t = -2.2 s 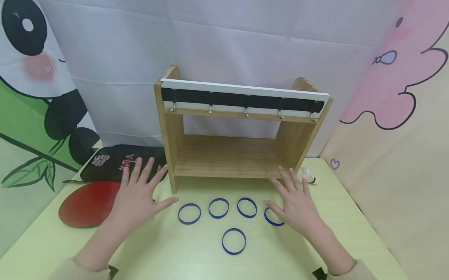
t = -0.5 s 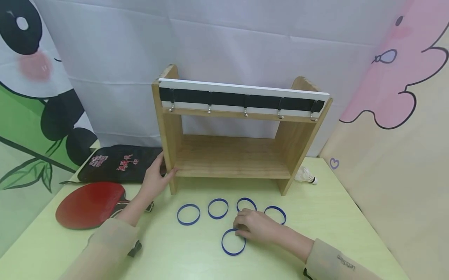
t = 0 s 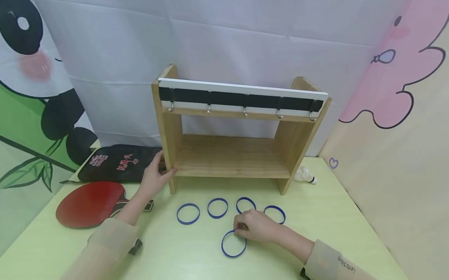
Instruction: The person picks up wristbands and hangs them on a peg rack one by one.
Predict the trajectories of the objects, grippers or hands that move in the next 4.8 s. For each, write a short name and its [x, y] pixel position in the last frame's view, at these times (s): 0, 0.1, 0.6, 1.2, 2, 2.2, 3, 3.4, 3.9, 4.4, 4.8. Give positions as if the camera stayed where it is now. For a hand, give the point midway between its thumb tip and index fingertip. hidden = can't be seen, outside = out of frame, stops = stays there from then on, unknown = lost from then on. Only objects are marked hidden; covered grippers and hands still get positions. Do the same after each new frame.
blue wristband: [234, 243] [234, 243] [226, 234] [210, 192] [186, 137] [181, 125] [178, 119] [169, 120] stops
right hand: [229, 232] [228, 231] [224, 221] [218, 187] [200, 141] [194, 131] [187, 125] [190, 133] [203, 152] [209, 186] [216, 206]

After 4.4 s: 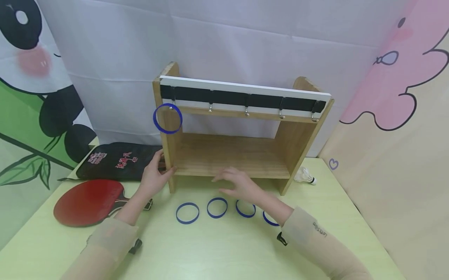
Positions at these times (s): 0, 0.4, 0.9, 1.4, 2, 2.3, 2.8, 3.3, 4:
blue wristband: [217, 207] [217, 207] [217, 207] [217, 205] [220, 199] [221, 195] [224, 179] [218, 158] [209, 118]
right hand: [209, 185] [215, 206] [218, 213] [218, 209] [220, 199] [221, 194] [223, 175] [223, 152] [218, 120]

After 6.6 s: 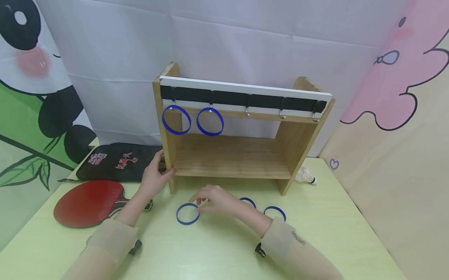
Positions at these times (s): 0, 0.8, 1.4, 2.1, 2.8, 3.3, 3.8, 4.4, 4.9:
blue wristband: [188, 213] [187, 214] [190, 214] [199, 210] [206, 207] [216, 197] [231, 180] [247, 140] [246, 121]
right hand: [188, 206] [189, 221] [193, 221] [201, 215] [206, 208] [215, 193] [232, 172] [251, 131] [250, 112]

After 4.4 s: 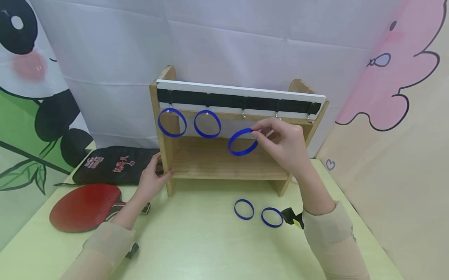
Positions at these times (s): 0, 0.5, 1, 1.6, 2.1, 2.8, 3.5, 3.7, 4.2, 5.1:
blue wristband: [243, 142] [242, 123] [240, 125] stops
blue wristband: [244, 209] [244, 209] [244, 209] [244, 209] [244, 209] [244, 209] [244, 208] [244, 208] [245, 207] [250, 201]
right hand: [247, 133] [246, 114] [242, 118] [245, 138] [239, 171] [238, 210] [244, 218] [244, 218] [244, 215] [245, 198]

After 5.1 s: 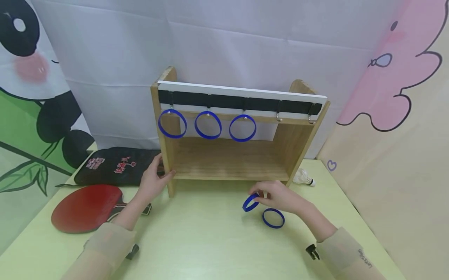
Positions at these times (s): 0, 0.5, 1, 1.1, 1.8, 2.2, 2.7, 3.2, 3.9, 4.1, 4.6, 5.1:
blue wristband: [251, 202] [256, 192] [265, 174] [268, 167] [284, 130] [277, 127] [274, 129] stops
right hand: [246, 198] [251, 187] [263, 168] [267, 161] [285, 120] [279, 115] [275, 120] [282, 123] [276, 148] [270, 158] [258, 183] [260, 202]

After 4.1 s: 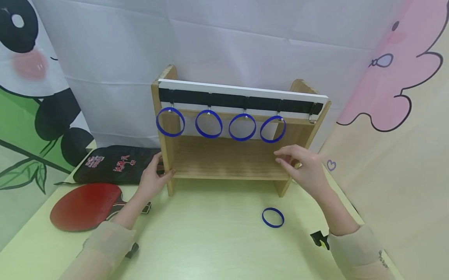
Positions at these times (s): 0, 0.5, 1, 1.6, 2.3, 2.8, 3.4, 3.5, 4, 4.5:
blue wristband: [273, 217] [273, 217] [273, 217] [274, 217] [273, 217] [270, 211] [271, 200] [272, 197] [277, 187] [290, 170]
right hand: [271, 158] [258, 183] [260, 201] [261, 208] [261, 208] [263, 202] [266, 193] [268, 191] [276, 181] [289, 163]

